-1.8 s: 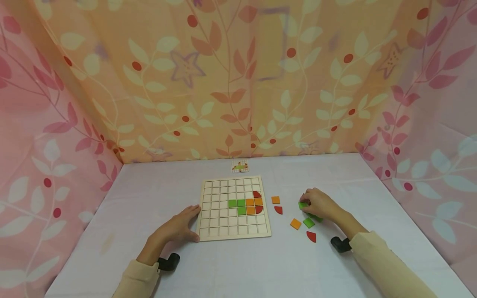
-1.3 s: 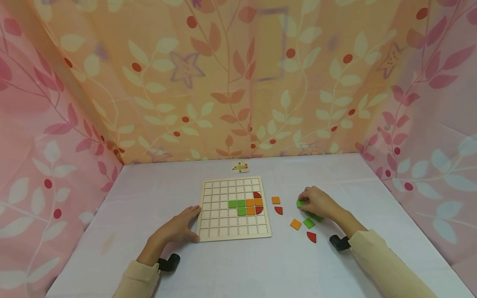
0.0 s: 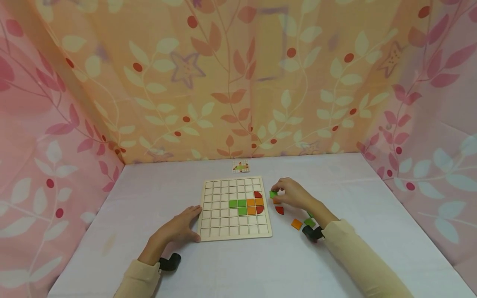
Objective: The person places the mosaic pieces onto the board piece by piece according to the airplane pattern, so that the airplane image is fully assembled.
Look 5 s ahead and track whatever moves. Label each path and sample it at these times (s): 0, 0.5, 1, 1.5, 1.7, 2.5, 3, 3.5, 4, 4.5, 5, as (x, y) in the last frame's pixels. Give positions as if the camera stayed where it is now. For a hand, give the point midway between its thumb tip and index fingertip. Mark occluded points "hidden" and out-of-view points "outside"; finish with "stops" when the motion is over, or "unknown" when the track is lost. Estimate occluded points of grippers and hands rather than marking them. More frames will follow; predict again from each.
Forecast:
green square tile: (274, 195) (259, 195) (246, 198) (240, 202) (237, 204) (234, 210) stops
right hand: (271, 197) (257, 198) (243, 202) (235, 208) (233, 211) (232, 215) (235, 213) (245, 209) (262, 206) (285, 208) (299, 211)

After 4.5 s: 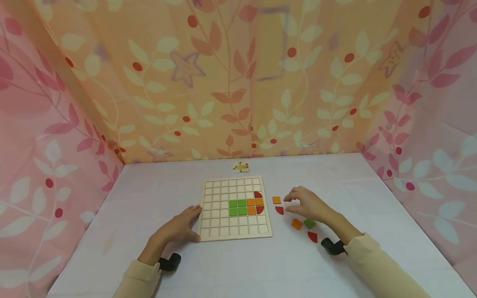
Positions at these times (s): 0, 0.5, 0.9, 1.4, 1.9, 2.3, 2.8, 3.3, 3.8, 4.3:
green square tile: (312, 212) (312, 212) (312, 212) (313, 212) (314, 212) (314, 213) (310, 210) (298, 206) (285, 199) (274, 195)
right hand: (285, 208) (299, 211) (307, 215) (310, 217) (312, 218) (312, 217) (308, 214) (297, 208) (284, 201) (271, 198)

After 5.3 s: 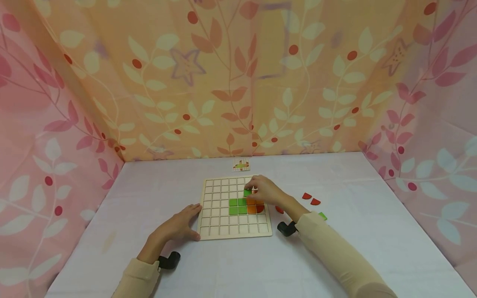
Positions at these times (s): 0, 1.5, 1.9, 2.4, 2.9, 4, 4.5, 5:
green square tile: (247, 193) (224, 202) stops
right hand: (244, 195) (221, 205) (221, 205) (221, 205) (233, 198) (285, 205) (304, 210) (316, 218)

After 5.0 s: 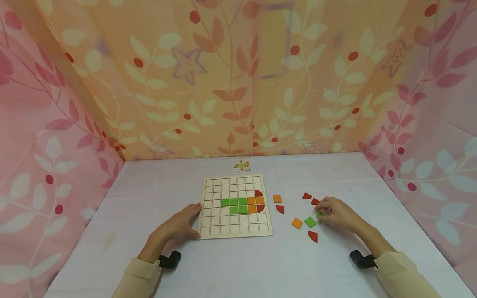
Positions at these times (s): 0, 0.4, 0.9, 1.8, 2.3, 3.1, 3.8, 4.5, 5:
green square tile: (320, 217) (321, 217) (321, 217) (321, 217) (321, 217) (319, 216) (298, 206) (270, 197) (250, 196)
right hand: (316, 217) (319, 221) (320, 221) (320, 221) (320, 222) (319, 221) (298, 209) (267, 199) (247, 199)

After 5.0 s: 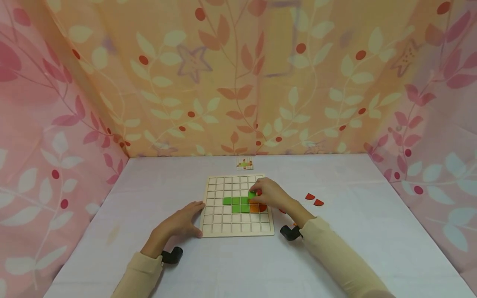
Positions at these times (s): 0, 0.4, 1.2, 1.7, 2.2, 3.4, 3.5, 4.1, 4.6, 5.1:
green square tile: (253, 195) (239, 199) (227, 207) stops
right hand: (249, 198) (235, 204) (225, 212) (225, 211) (226, 210) (269, 214) (274, 215) (301, 222) (311, 227) (311, 228)

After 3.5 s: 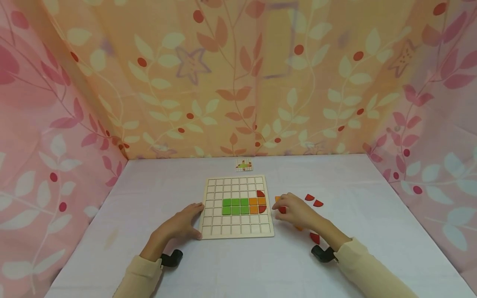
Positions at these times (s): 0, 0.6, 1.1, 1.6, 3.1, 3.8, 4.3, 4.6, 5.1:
green square tile: hidden hidden (312, 224) (312, 225) (270, 210) (243, 204) (228, 203) (220, 205) (217, 209)
right hand: (274, 216) (301, 222) (310, 228) (311, 229) (268, 213) (241, 206) (224, 208) (217, 209) (213, 213)

